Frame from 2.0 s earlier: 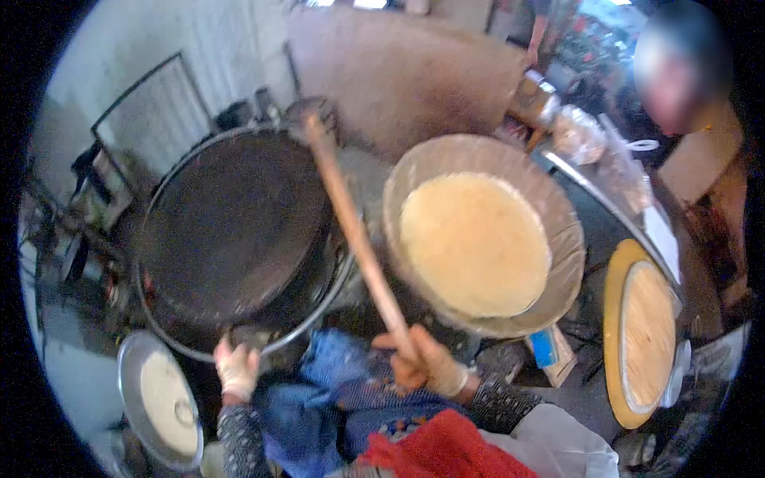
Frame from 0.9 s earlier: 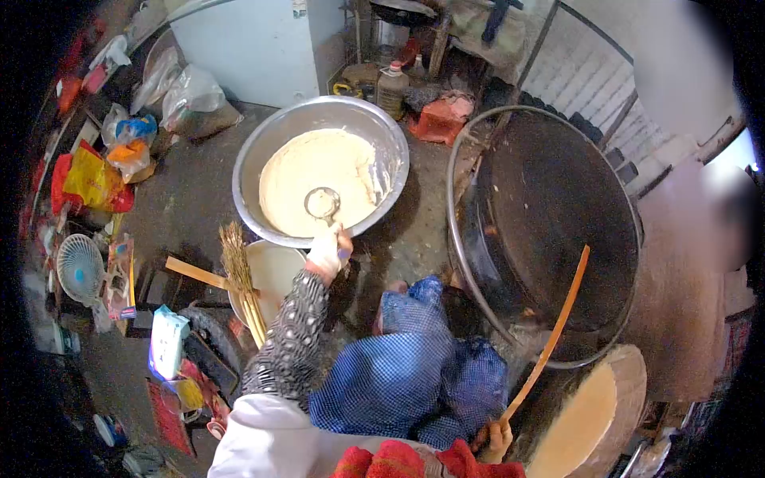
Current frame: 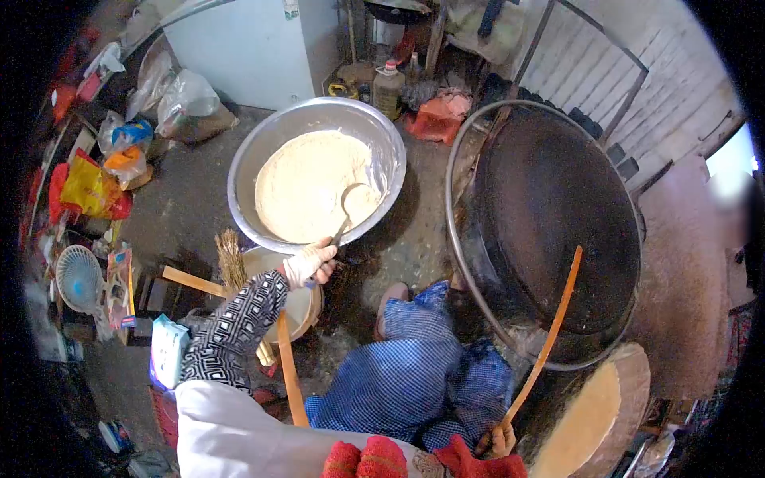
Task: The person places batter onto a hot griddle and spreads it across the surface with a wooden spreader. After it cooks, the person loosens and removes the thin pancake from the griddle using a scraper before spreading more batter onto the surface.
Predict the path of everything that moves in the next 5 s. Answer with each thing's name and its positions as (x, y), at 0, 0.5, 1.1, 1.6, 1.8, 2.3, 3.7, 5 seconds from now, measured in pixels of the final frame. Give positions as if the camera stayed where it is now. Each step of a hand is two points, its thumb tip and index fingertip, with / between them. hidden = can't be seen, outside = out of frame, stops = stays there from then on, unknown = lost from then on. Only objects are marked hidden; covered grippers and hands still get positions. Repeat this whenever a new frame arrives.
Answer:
long wooden spreader: (552, 335) (567, 344) (607, 284) (623, 290) (622, 290) (621, 305) (593, 300) (598, 305)
metal ladle with blue handle: (343, 227) (340, 263) (382, 251) (555, 300) (556, 293) (354, 217) (308, 257) (308, 257)
left hand: (335, 248)/(338, 244) (327, 280)/(326, 295) (359, 308)/(375, 292) (498, 310)/(535, 306) (508, 305)/(543, 300) (350, 288)/(353, 256) (508, 371)/(518, 347) (493, 344)/(495, 319)
right hand: (497, 426)/(498, 416) (506, 418)/(503, 420) (566, 349)/(567, 354) (583, 347)/(583, 350) (587, 345)/(585, 349) (580, 379)/(578, 379) (579, 361)/(579, 364) (582, 365)/(583, 368)

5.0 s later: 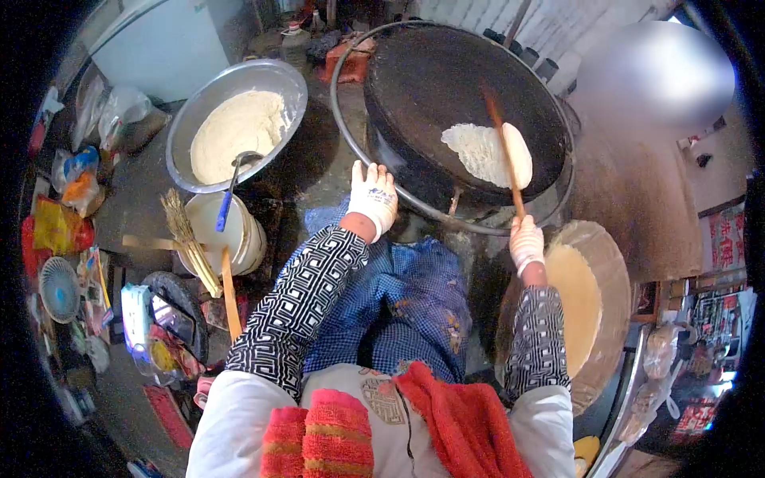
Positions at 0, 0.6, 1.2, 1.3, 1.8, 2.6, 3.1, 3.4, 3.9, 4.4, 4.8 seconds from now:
long wooden spreader: (506, 153) (519, 176) (544, 178) (520, 173) (539, 173) (521, 175) (514, 185) (533, 194) (534, 179) (539, 193) (549, 190)
round rotating griddle with metal ring: (466, 110) (484, 121) (511, 119) (517, 125) (505, 126) (497, 127) (501, 134) (499, 133) (508, 137) (508, 137) (512, 143)
left hand: (391, 197)/(386, 173) (386, 196)/(385, 171) (433, 235)/(436, 211) (430, 238)/(432, 205) (398, 217)/(394, 187) (418, 242)/(420, 208) (400, 230)/(402, 197) (391, 216)/(394, 189) (433, 247)/(434, 217) (422, 234)/(419, 205) (419, 227)/(413, 201)
right hand: (515, 219)/(519, 225) (520, 239)/(526, 244) (540, 239)/(538, 244) (537, 239)/(536, 244) (533, 238)/(533, 241) (519, 241)/(520, 247) (522, 242)/(523, 245) (529, 247)/(531, 248) (535, 239)/(538, 244) (538, 251)/(538, 257) (548, 249)/(551, 253)

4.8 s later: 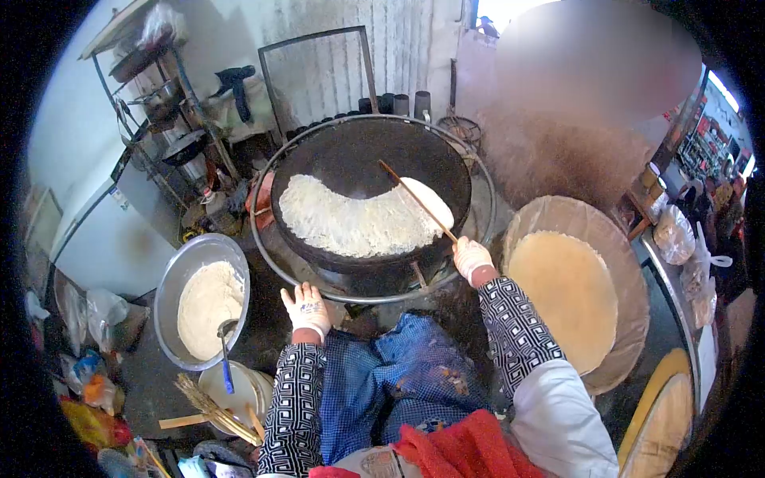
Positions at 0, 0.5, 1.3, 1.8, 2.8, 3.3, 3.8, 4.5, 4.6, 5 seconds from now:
long wooden spreader: (418, 201) (433, 211) (438, 216) (454, 216) (472, 226) (475, 233) (470, 229) (478, 240) (477, 230) (463, 247)
round rotating griddle with metal ring: (371, 188) (385, 191) (392, 195) (413, 197) (437, 203) (436, 204) (428, 209) (447, 211) stops
left hand: (325, 304)/(311, 286) (369, 314)/(358, 295) (349, 312)/(338, 293) (412, 321)/(401, 297) (380, 328)/(368, 303) (417, 328)/(406, 306) (390, 329)/(379, 309) (410, 335)/(396, 315) (430, 340)/(416, 318) (416, 339)/(402, 317)
right hand: (454, 248)/(462, 248) (470, 257)/(478, 259) (477, 261)/(484, 261) (488, 265)/(494, 264) (495, 264)/(498, 264) (502, 268)/(506, 266) (502, 264)/(505, 266) (504, 275)/(504, 276) stops

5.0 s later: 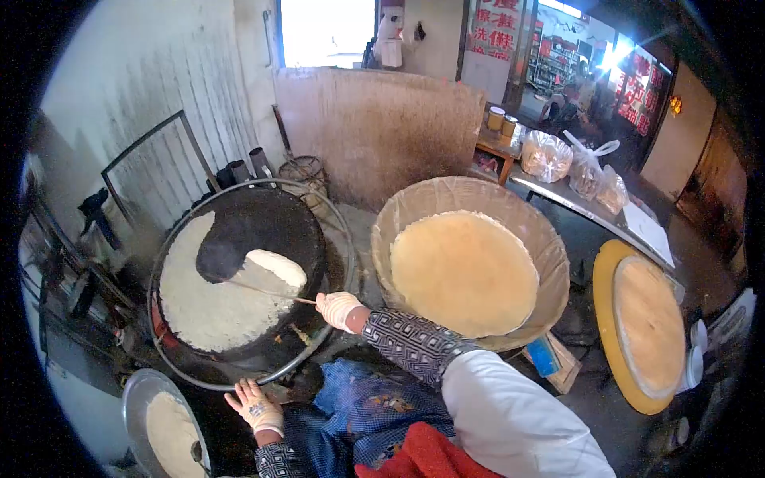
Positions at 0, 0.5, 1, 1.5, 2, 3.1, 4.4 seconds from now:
long wooden spreader: (270, 292) (280, 274) (285, 267) (291, 285) (323, 255) (347, 251) (356, 251)
round rotating griddle with metal ring: (241, 266) (237, 274) (237, 281) (252, 274) (275, 263) (312, 251) (312, 265)
left hand: (270, 398)/(248, 382) (253, 397)/(236, 382) (281, 387)/(262, 374) (278, 388)/(260, 377) (280, 389)/(259, 377) (333, 380)/(313, 370) (353, 374)/(332, 364)
right hand: (324, 299)/(328, 298) (323, 300)/(328, 293) (337, 288)/(344, 284) (348, 290)/(355, 287) (373, 279)/(379, 277) (393, 272)/(394, 270) (403, 271)/(408, 269)

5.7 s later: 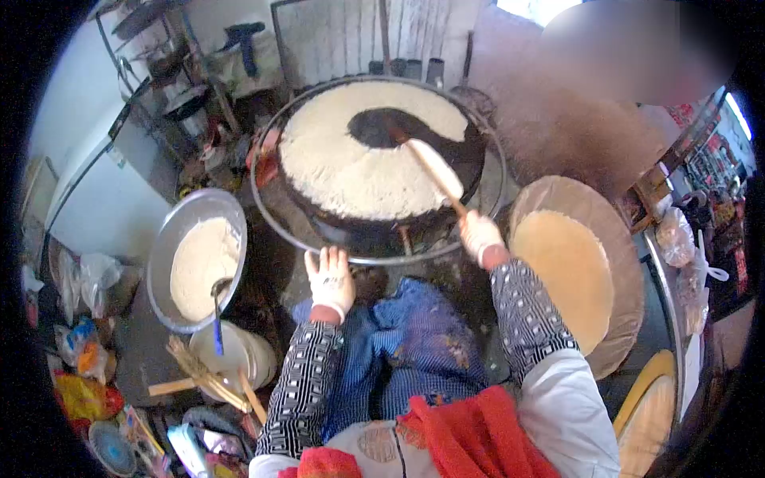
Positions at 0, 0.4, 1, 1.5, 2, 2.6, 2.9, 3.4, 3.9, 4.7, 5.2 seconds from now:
long wooden spreader: (429, 172) (425, 182) (433, 178) (447, 183) (449, 187) (451, 196) (454, 218) (450, 206) (465, 256) (450, 201) (434, 200)
round rotating griddle with metal ring: (380, 149) (406, 145) (414, 149) (415, 161) (420, 158) (415, 164) (421, 184) (428, 177) (422, 173) (405, 183) (413, 177)
left hand: (346, 272)/(340, 251) (341, 272)/(330, 247) (401, 291)/(394, 265) (371, 289)/(360, 262) (387, 286)/(379, 261) (377, 289)/(375, 270) (376, 287)/(368, 266) (359, 297)/(349, 271) (380, 291)/(377, 268) (397, 294)/(390, 272) (376, 283)/(368, 263)
right hand: (462, 222)/(469, 224) (475, 224)/(481, 226) (481, 233)/(485, 234) (472, 231)/(477, 233) (469, 233)/(474, 235) (478, 247)/(480, 249) (486, 251)/(493, 253) (483, 256)/(488, 259) (516, 311)/(522, 308) (494, 252)/(501, 252) (491, 246)/(498, 245)

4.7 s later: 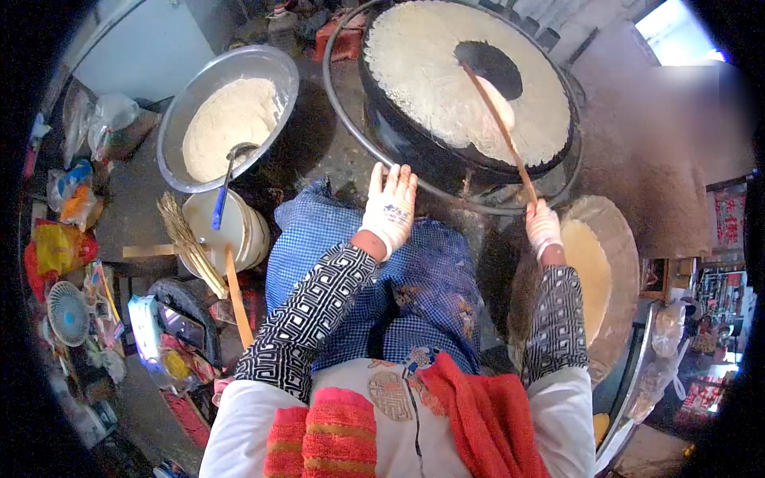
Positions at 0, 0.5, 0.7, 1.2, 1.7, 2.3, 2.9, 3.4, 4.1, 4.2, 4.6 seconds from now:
long wooden spreader: (502, 129) (487, 120) (520, 129) (548, 166) (539, 168) (551, 169) (559, 158) (553, 168) (575, 187) (561, 187) (575, 188)
round rotating griddle with metal ring: (469, 84) (480, 82) (490, 90) (563, 130) (549, 126) (539, 120) (539, 116) (542, 139) (569, 149) (569, 152) (553, 146)
left hand: (409, 203)/(411, 175) (391, 182)/(389, 155) (382, 174)/(381, 148) (463, 244)/(469, 211) (434, 239)/(432, 203) (406, 199)/(407, 165) (438, 226)/(437, 197) (447, 224)/(448, 200) (469, 259)/(469, 234) (462, 253)/(461, 228) (418, 208)/(419, 180)
right hand: (526, 204)/(532, 208) (526, 196)/(533, 200) (538, 198)/(543, 203) (556, 234)/(557, 237) (553, 232)/(554, 235) (552, 231)/(555, 230) (568, 225)/(569, 229) (562, 235)/(566, 238) (576, 246)/(577, 248) stops

